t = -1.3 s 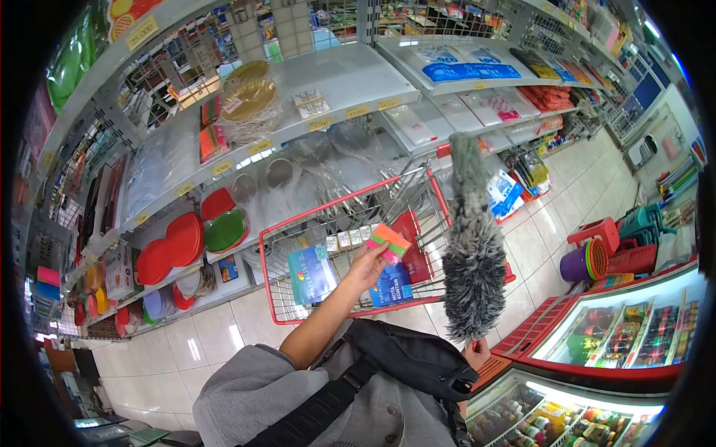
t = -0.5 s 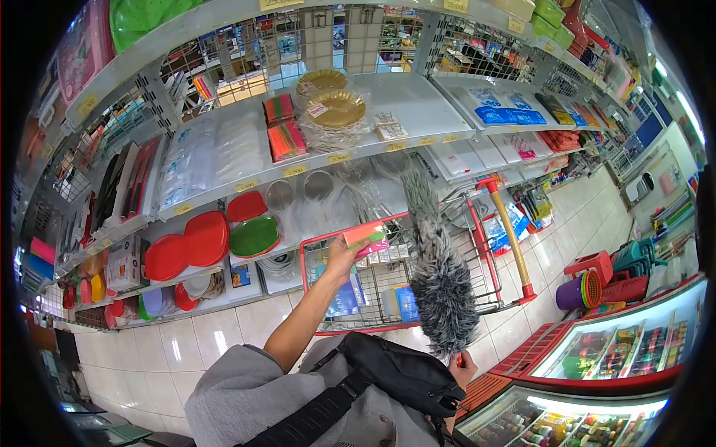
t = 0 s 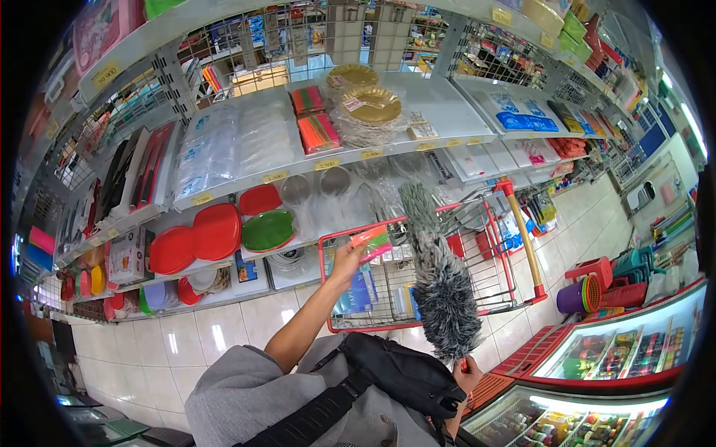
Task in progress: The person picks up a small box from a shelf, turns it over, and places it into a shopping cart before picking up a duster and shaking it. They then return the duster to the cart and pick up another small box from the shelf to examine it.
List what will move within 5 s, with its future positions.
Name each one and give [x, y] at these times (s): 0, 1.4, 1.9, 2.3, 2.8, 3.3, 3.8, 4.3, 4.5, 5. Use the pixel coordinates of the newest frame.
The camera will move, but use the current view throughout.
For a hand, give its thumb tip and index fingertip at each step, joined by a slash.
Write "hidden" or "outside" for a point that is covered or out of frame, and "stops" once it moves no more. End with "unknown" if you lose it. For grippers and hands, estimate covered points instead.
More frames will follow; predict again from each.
gray fluffy duster: [443, 285] [406, 301] [403, 301] [412, 294] [411, 297] [419, 292] [434, 290] [434, 292] [428, 294] [413, 304]
orange, green and pink packet: [371, 242] [367, 231] [362, 230] [342, 244] [338, 245] [346, 238] [343, 247] [342, 252] [350, 248] hidden
left hand: [366, 242]/[369, 241] [315, 226]/[354, 225] [300, 231]/[344, 227] [302, 231]/[345, 227] [303, 230]/[346, 227] [329, 230]/[349, 228] [341, 243]/[348, 233] [314, 234]/[352, 227] [307, 237]/[349, 231] [315, 231]/[355, 231]
right hand: [459, 360]/[465, 356] [461, 363]/[469, 356] [460, 360]/[468, 352] [462, 359]/[470, 350] [462, 360]/[470, 351] [467, 352]/[474, 346] [468, 354]/[477, 348] [471, 357]/[479, 351] [473, 360]/[481, 354] [468, 360]/[476, 352]

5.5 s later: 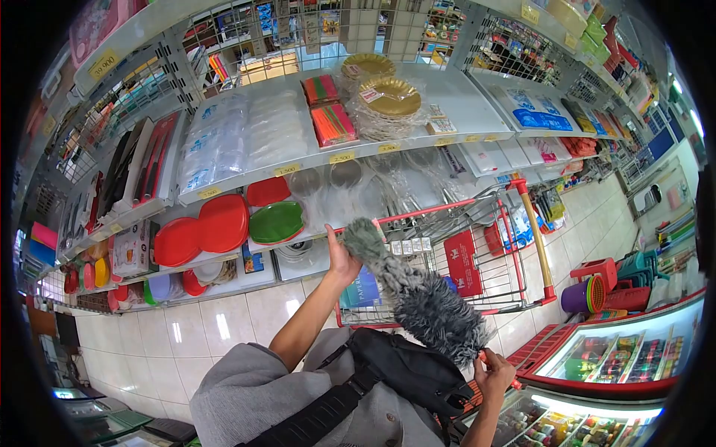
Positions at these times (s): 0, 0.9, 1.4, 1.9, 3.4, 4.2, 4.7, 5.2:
gray fluffy duster: [422, 299] [497, 267] [489, 282] [493, 274] [562, 233] [575, 265] [576, 247] [576, 248]
orange, green and pink packet: hidden [319, 102] [323, 89] stops
left hand: [325, 224]/[370, 223] [313, 110]/[311, 95] [317, 80]/[322, 75] [325, 93]/[328, 81] [399, 278]/[391, 267] [386, 247]/[378, 247] [387, 252]/[374, 249] [391, 259]/[380, 253]
right hand: [480, 357]/[489, 349] [482, 348]/[479, 349] [473, 358]/[476, 356] [471, 352]/[470, 354] [529, 290]/[524, 294] [532, 306]/[526, 315] [527, 294]/[536, 292] [533, 295]/[530, 303]

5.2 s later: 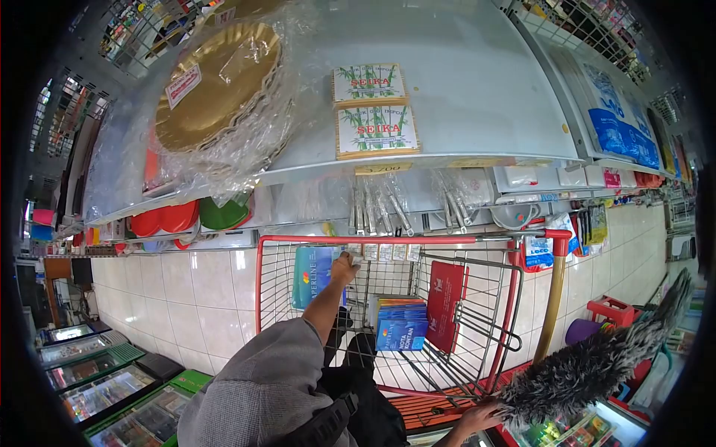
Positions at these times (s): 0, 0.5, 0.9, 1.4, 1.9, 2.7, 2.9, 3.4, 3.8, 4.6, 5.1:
gray fluffy duster: [587, 367] [591, 345] [412, 340] [408, 348] [355, 360] [384, 341] [399, 340] [409, 330] [388, 332] [388, 335] [375, 339]
small bamboo-print toothpick box: hidden [385, 295] [338, 285] [260, 303] [177, 370] [192, 349] [197, 343] [185, 322] [207, 298] [214, 299] [214, 309]
left hand: [359, 265]/[349, 254] [388, 291]/[394, 285] [316, 275]/[342, 267] [241, 290]/[273, 269] [149, 359]/[162, 348] [153, 328]/[177, 305] [153, 317]/[182, 306] [150, 309]/[179, 302] [178, 283]/[204, 276] [187, 282]/[210, 280] [178, 285]/[218, 286]
right hand: [498, 401]/[491, 404] [485, 401]/[496, 400] [457, 437]/[461, 426] [503, 409]/[513, 407] [482, 382]/[489, 374] [494, 415]/[505, 412] [493, 423]/[502, 423] [481, 425]/[486, 420] [472, 426]/[476, 425] [475, 424]/[484, 420] [470, 426]/[479, 425]

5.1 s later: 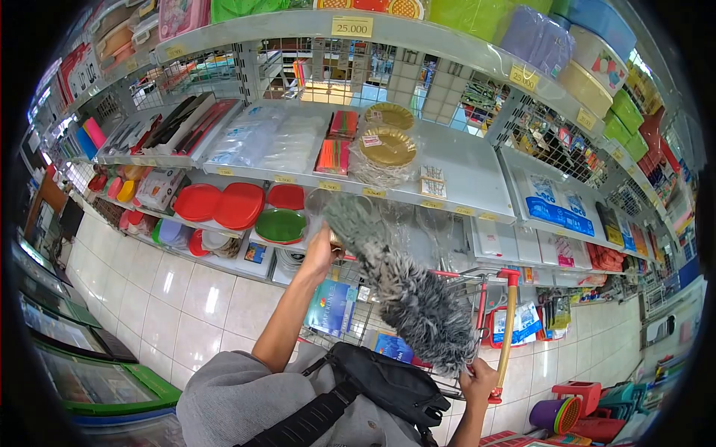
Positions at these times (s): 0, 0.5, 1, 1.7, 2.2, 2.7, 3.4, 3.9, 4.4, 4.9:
gray fluffy duster: [407, 293] [408, 295] [429, 287] [422, 295] [418, 302] [421, 315] [538, 323] [542, 328] [544, 329] [549, 336]
small bamboo-print toothpick box: [336, 241] [336, 230] [346, 233] [335, 231] [338, 220] [343, 222] [452, 218] [456, 162] [431, 157] [428, 157]
left hand: [325, 219]/[344, 230] [324, 218]/[343, 228] [336, 225]/[343, 224] [343, 238]/[338, 223] [338, 224]/[335, 222] [346, 225]/[336, 218] [454, 227]/[448, 214] [456, 174]/[466, 154] [434, 166]/[442, 156] [483, 190]/[490, 190]
right hand: [463, 368]/[470, 364] [462, 369]/[470, 361] [469, 362]/[476, 356] [475, 368]/[482, 356] [474, 370]/[478, 361] [478, 379]/[485, 369] [498, 388]/[491, 393] stops

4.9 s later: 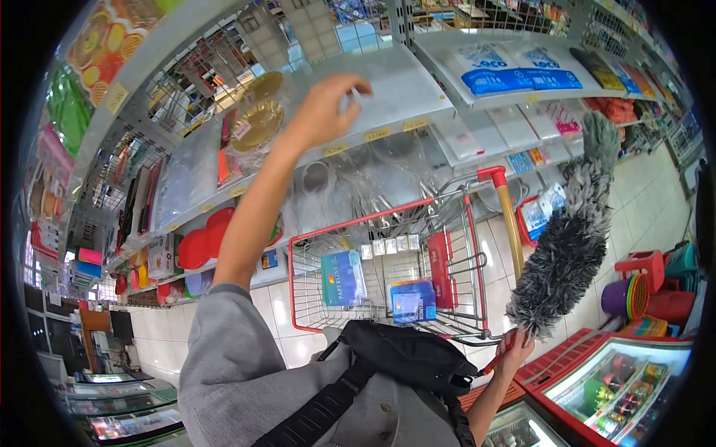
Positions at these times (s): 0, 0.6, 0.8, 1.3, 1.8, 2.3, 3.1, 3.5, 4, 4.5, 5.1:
gray fluffy duster: [568, 240] [578, 253] [579, 248] [578, 247] [577, 250] [573, 247] [576, 249] [577, 248] [552, 232] [430, 248] [398, 255]
small bamboo-print toothpick box: [366, 251] [366, 251] [366, 251] hidden hidden hidden [373, 253] [367, 265] [383, 260] [325, 227] [281, 264]
left hand: [354, 108]/[366, 100] [373, 270]/[369, 263] [368, 259]/[358, 249] [373, 253]/[362, 245] [369, 251]/[368, 253] [370, 255]/[365, 251] [375, 261]/[367, 250] [367, 263]/[369, 268] [374, 253]/[386, 250] [307, 227]/[327, 209] [262, 255]/[278, 239]
right hand: [522, 326]/[519, 333] [519, 321]/[520, 327] [518, 321]/[518, 327] [516, 320]/[516, 325] [517, 321]/[515, 329] [516, 322]/[515, 328] [514, 322]/[514, 326] [517, 322]/[516, 329] [521, 328]/[510, 335] [506, 329]/[514, 318] [494, 321]/[498, 308]

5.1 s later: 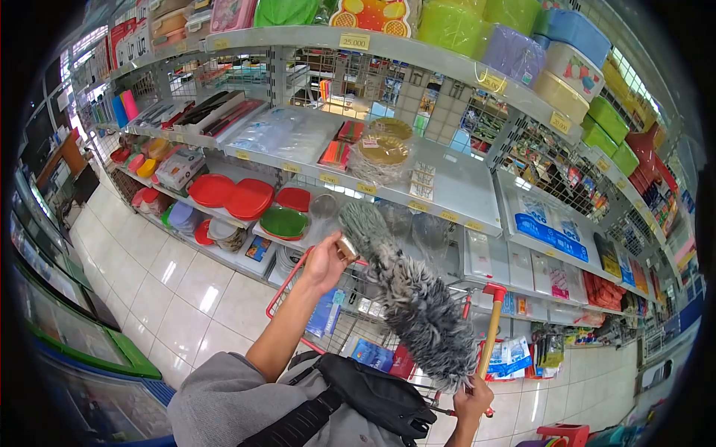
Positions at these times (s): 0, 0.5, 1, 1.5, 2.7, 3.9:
gray fluffy duster: [416, 302] [425, 318] [425, 315] [419, 318] [406, 316] [416, 318]
small bamboo-print toothpick box: [347, 248] [361, 256] [367, 248] [362, 251] hidden [347, 245]
left hand: [334, 233]/[351, 231] [349, 242]/[362, 239] [354, 238]/[367, 234] [359, 238]/[362, 242] [346, 231]/[363, 242] [355, 251]/[353, 234]
right hand: [461, 382]/[469, 373] [461, 396]/[469, 394] [468, 396]/[473, 389] [463, 393]/[468, 387] stops

